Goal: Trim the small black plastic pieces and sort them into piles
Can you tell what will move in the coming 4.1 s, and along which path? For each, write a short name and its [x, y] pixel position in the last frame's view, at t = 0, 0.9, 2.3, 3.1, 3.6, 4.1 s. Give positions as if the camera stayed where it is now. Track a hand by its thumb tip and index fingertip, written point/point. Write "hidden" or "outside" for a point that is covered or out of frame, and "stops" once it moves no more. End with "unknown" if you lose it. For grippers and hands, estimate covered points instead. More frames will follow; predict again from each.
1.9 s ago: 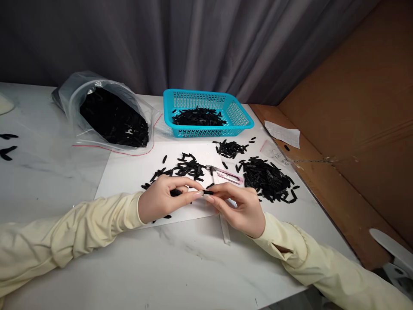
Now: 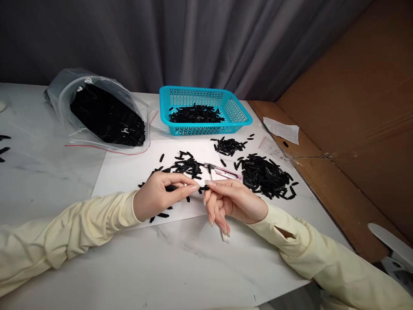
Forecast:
handful of black plastic pieces: [170, 188] [171, 187] [165, 174] [170, 181] [173, 186] [170, 184]
left hand: [195, 187]/[197, 191] [194, 184]/[200, 183] [170, 143]/[176, 170] [197, 181]/[195, 184] [196, 188]/[200, 190] [198, 184]/[194, 192]
right hand: [208, 181]/[210, 204] [208, 187]/[205, 191] [158, 184]/[160, 172] [207, 190]/[202, 187] [206, 186]/[205, 185] [204, 191]/[206, 187]

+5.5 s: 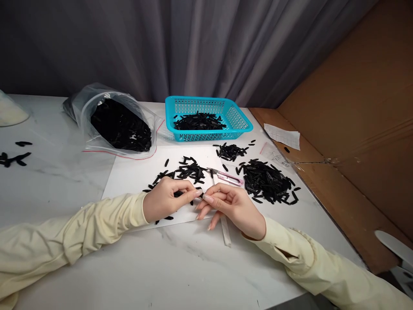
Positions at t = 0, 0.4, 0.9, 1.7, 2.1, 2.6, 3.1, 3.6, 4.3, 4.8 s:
left hand: [199, 193]/[194, 204] [198, 190]/[195, 201] [198, 189]/[202, 194] [197, 191]/[205, 189] [199, 189]/[204, 190] [198, 190]/[202, 191] [198, 194]/[204, 192] [198, 191]/[203, 194] [198, 190]/[200, 196] [197, 192]/[200, 199]
right hand: [205, 195]/[207, 199] [207, 194]/[206, 197] [210, 191]/[210, 188] [210, 191]/[212, 186] [210, 191]/[212, 187] [209, 193]/[211, 189] [207, 197]/[209, 189] stops

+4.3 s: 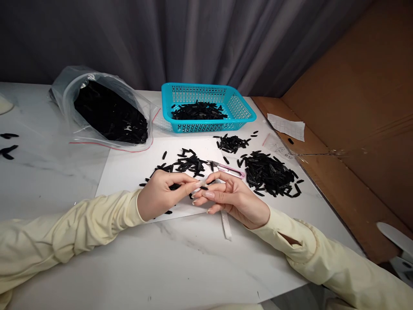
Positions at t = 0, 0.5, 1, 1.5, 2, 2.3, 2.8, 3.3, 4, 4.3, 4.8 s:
right hand: [206, 195]/[208, 184] [206, 196]/[208, 186] [206, 195]/[207, 185] [206, 191]/[208, 186] [209, 192]/[213, 190] [208, 192]/[210, 189] [208, 187]/[207, 193] [208, 191]/[205, 200] [209, 191]/[207, 201] [208, 191]/[207, 201] [208, 191]/[203, 194]

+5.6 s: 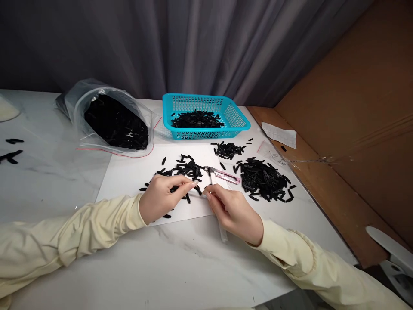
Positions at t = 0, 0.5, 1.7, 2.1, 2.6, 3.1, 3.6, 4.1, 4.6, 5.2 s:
handful of black plastic pieces: [174, 189] [171, 186] hidden hidden hidden hidden [169, 163] [152, 191] [156, 184] [167, 176]
left hand: [194, 183]/[193, 190] [192, 180]/[193, 186] [189, 182]/[185, 198] [188, 178]/[185, 192] [196, 135]/[192, 146] [206, 109]/[207, 120] [192, 138]/[186, 159] [180, 169]/[160, 184] [177, 172]/[172, 180] [168, 169]/[155, 183]
right hand: [209, 195]/[204, 198] [208, 187]/[206, 192] [204, 189]/[209, 199] [205, 190]/[212, 199] [224, 185]/[238, 190] [241, 165]/[251, 178] [170, 169]/[189, 156] [164, 182]/[174, 186] [186, 194]/[209, 191] [203, 190]/[200, 177]

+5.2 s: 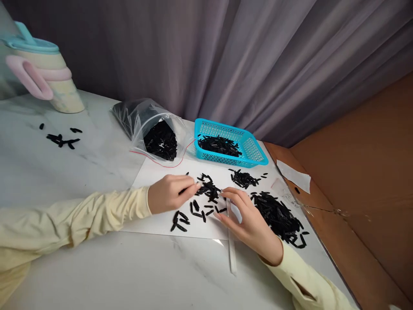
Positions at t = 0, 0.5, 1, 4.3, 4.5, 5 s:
long white nail file: [232, 241] [252, 234] hidden hidden [251, 223] [251, 223]
small black plastic piece: hidden hidden hidden [196, 223] [195, 223] [218, 218]
handful of black plastic pieces: [194, 191] [203, 187] hidden [199, 173] [197, 174] [197, 196]
left hand: [198, 185]/[185, 195] [208, 176]/[213, 180] [176, 232]/[183, 180] [211, 170]/[202, 170] [210, 170]/[202, 171] [210, 202]/[210, 211]
right hand: [222, 213]/[221, 199] [247, 217]/[237, 200] [212, 216]/[215, 191] unknown

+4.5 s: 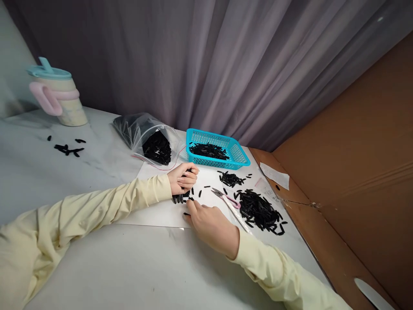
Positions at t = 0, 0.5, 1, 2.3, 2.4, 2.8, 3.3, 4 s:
small black plastic piece: [187, 214] [206, 207] [206, 205] [208, 211] [208, 211] [207, 208] [207, 204] [205, 205]
handful of black plastic pieces: [188, 172] [189, 191] [188, 204] [189, 205] [189, 205] [188, 205] [189, 200] hidden
left hand: [199, 169]/[192, 169] [199, 195]/[199, 203] [199, 202]/[206, 202] [202, 207]/[202, 212] [203, 208]/[201, 214] [202, 209]/[201, 214] [208, 203]/[207, 212] [205, 200]/[205, 209]
right hand: [188, 214]/[189, 208] [208, 207]/[205, 207] [209, 208]/[210, 202] [213, 214]/[211, 207] [212, 214]/[211, 207] [211, 205]/[215, 197] [211, 210]/[204, 197] [232, 204]/[230, 191]

